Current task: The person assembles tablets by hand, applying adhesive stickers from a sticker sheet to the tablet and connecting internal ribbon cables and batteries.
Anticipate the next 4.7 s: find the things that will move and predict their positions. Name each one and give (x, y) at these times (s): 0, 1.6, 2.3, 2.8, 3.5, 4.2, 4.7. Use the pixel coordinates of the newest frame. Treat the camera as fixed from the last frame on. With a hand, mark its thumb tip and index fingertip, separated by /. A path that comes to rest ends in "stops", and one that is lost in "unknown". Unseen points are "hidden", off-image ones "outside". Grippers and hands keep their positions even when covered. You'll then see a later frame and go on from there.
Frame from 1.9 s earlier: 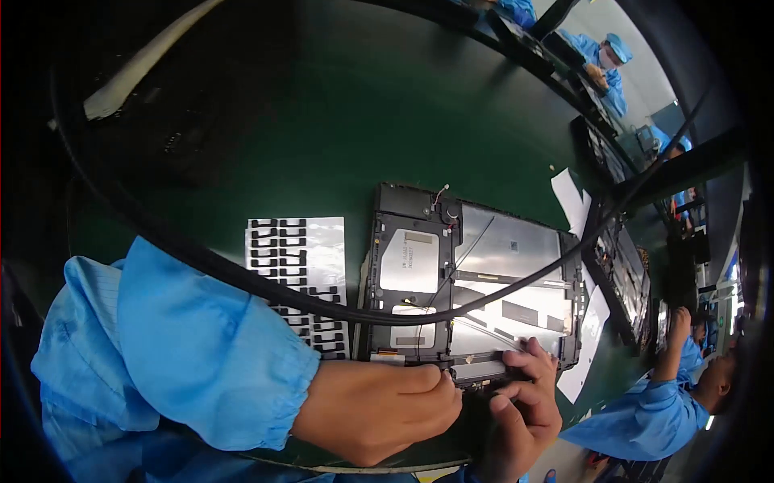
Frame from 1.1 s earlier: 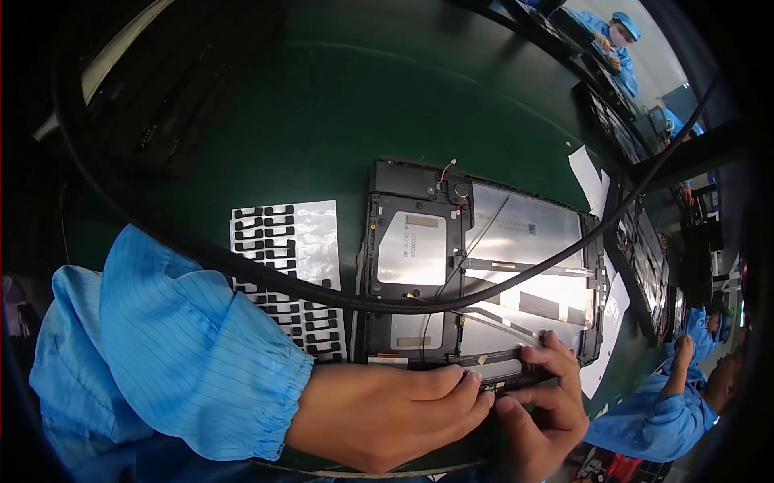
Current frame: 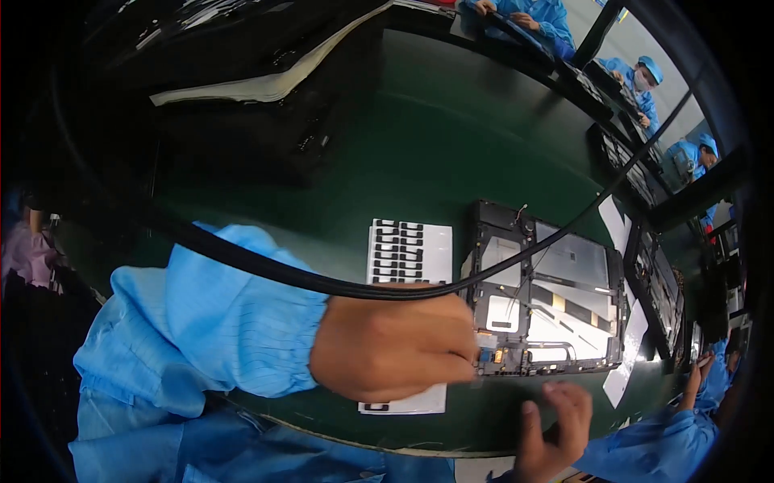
open tablet on black foam tray: (547, 293) (555, 288) (551, 285) (554, 286) (584, 316) (533, 293) (600, 49)
left hand: (432, 388)/(469, 367) (533, 387)/(557, 376) (570, 397)/(589, 375) (572, 403)/(594, 375) (555, 387)/(586, 381) (544, 266)/(529, 232) outside
right hand: (534, 400)/(544, 392) (591, 382)/(594, 377) (593, 379)/(593, 379) (587, 390)/(598, 378) (600, 457)/(610, 445) (515, 403)/(564, 367) (704, 134)/(675, 97)

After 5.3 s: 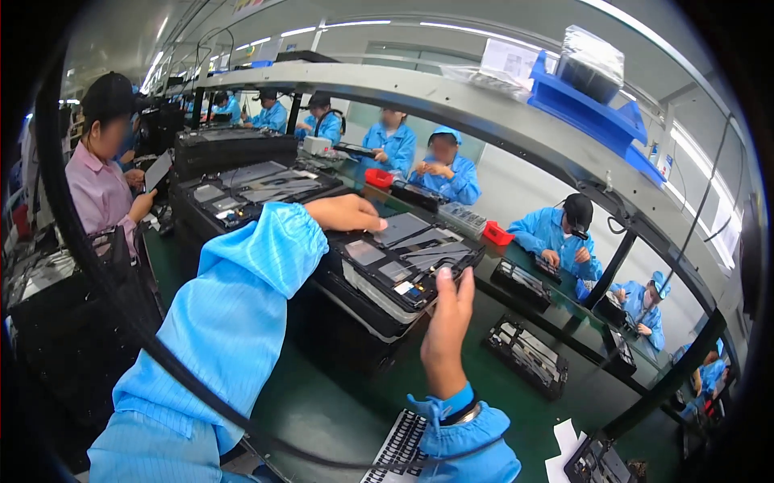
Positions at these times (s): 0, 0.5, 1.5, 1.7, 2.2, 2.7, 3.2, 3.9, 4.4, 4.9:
open tablet on black foam tray: (405, 256) (409, 237) (392, 251) (397, 250) (393, 234) (393, 234) (393, 234) (393, 234) hidden hidden
open tablet on black foam tray: (527, 355) (527, 355) (527, 355) (527, 355) (490, 336) (499, 337) (557, 362) (468, 449) (468, 449) (479, 462)
white sheet of black stickers: (402, 453) (402, 453) (402, 453) (402, 453) (402, 453) (402, 453) (402, 453) (370, 462) (377, 465) (385, 441)
left hand: (382, 229)/(375, 233) (389, 223)/(376, 238) (345, 221)/(355, 217) (353, 229)/(361, 219) (452, 383)/(472, 373) (481, 318)/(461, 310) (506, 326)/(500, 328) (377, 451)/(404, 435) (376, 458)/(403, 443) outside
right hand: (447, 270)/(460, 264) (446, 282)/(479, 239) (429, 265)/(454, 268) (436, 261)/(454, 261) (533, 366)/(535, 371) (526, 350)/(528, 371) (629, 398)/(629, 380) (467, 477)/(474, 472) (410, 452)/(415, 447) outside

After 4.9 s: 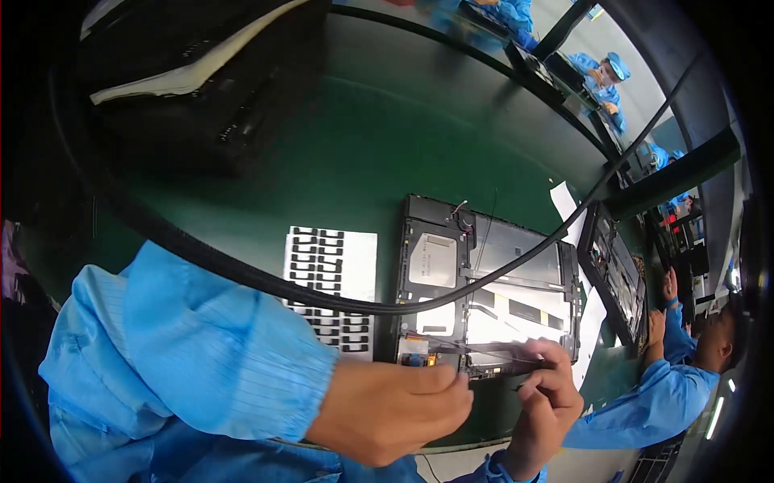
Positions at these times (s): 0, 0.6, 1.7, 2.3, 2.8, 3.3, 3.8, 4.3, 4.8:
white sheet of black stickers: (330, 296) (330, 296) (330, 296) (330, 353) (339, 346) (356, 358) stops
small black sticker: (519, 388) (495, 383) hidden hidden hidden hidden hidden hidden hidden
small black sticker: hidden hidden hidden hidden (370, 406) (482, 390) (550, 370) stops
left hand: (410, 422)/(440, 401) (426, 419)/(449, 392) (442, 407)/(472, 388) (329, 376)/(362, 348) (318, 357)/(363, 336) (489, 406)/(518, 387) (504, 400)/(522, 378) (520, 405)/(548, 375) (525, 409)/(552, 376)
right hand: (521, 394)/(521, 391) (502, 386)/(508, 379) (503, 384)/(510, 378) (378, 386)/(381, 381) (393, 418)/(399, 414) (575, 380)/(572, 378) (557, 374)/(557, 372) (554, 381)/(558, 372) (547, 381)/(558, 368)

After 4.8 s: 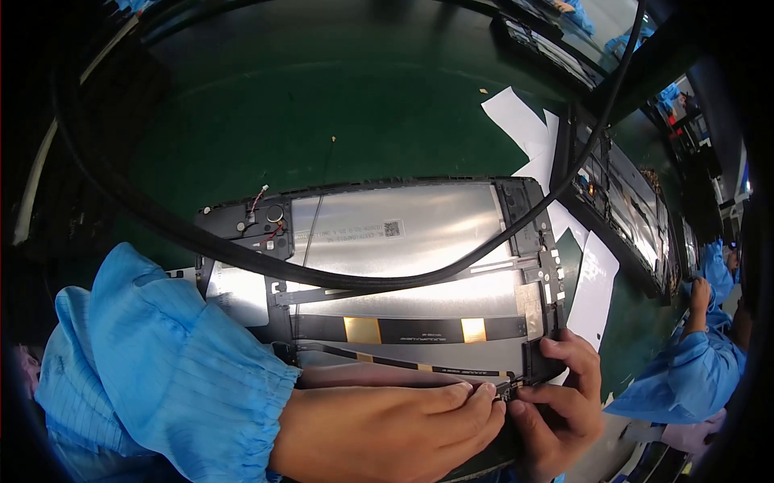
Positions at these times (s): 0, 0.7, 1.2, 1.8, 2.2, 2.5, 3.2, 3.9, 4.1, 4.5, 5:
open tablet on black foam tray: (387, 280) (404, 265) outside hidden hidden hidden hidden hidden hidden hidden hidden
open tablet on black foam tray: (544, 51) (544, 51) (544, 51) (544, 51) (544, 51) (544, 51) (544, 51) (544, 51) (544, 51) (544, 51) (404, 19)
stack of tablets in foam trays: (91, 127) (91, 127) (91, 127) (91, 127) (91, 127) (91, 127) (101, 91) (127, 39) (79, 60) stops
left hand: (455, 467)/(504, 417) (370, 227)/(367, 180) outside unknown
right hand: (513, 407)/(530, 387) (413, 424)/(474, 385) unknown

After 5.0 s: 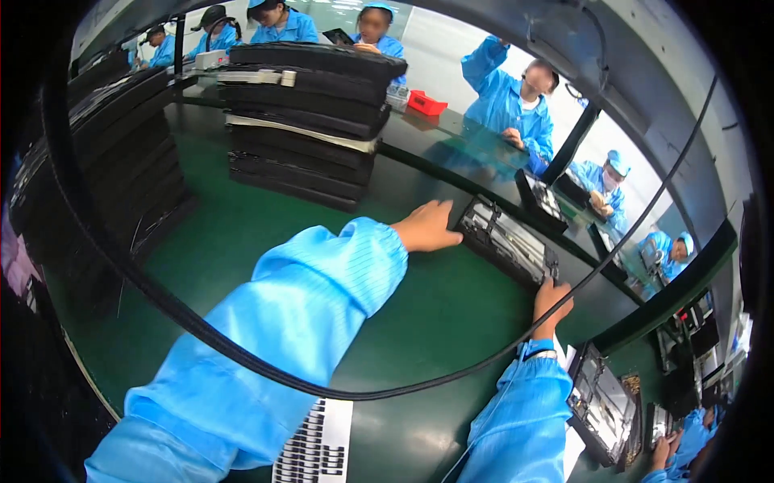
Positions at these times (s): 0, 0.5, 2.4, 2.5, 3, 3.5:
open tablet on black foam tray: (508, 242) (466, 217) (425, 452) (425, 452) (425, 433) (424, 433)
left hand: (459, 242)/(448, 203) (414, 176)/(394, 164) (281, 465)/(317, 446) outside outside outside
right hand: (549, 278)/(556, 283) (549, 236)/(542, 239) outside outside outside outside

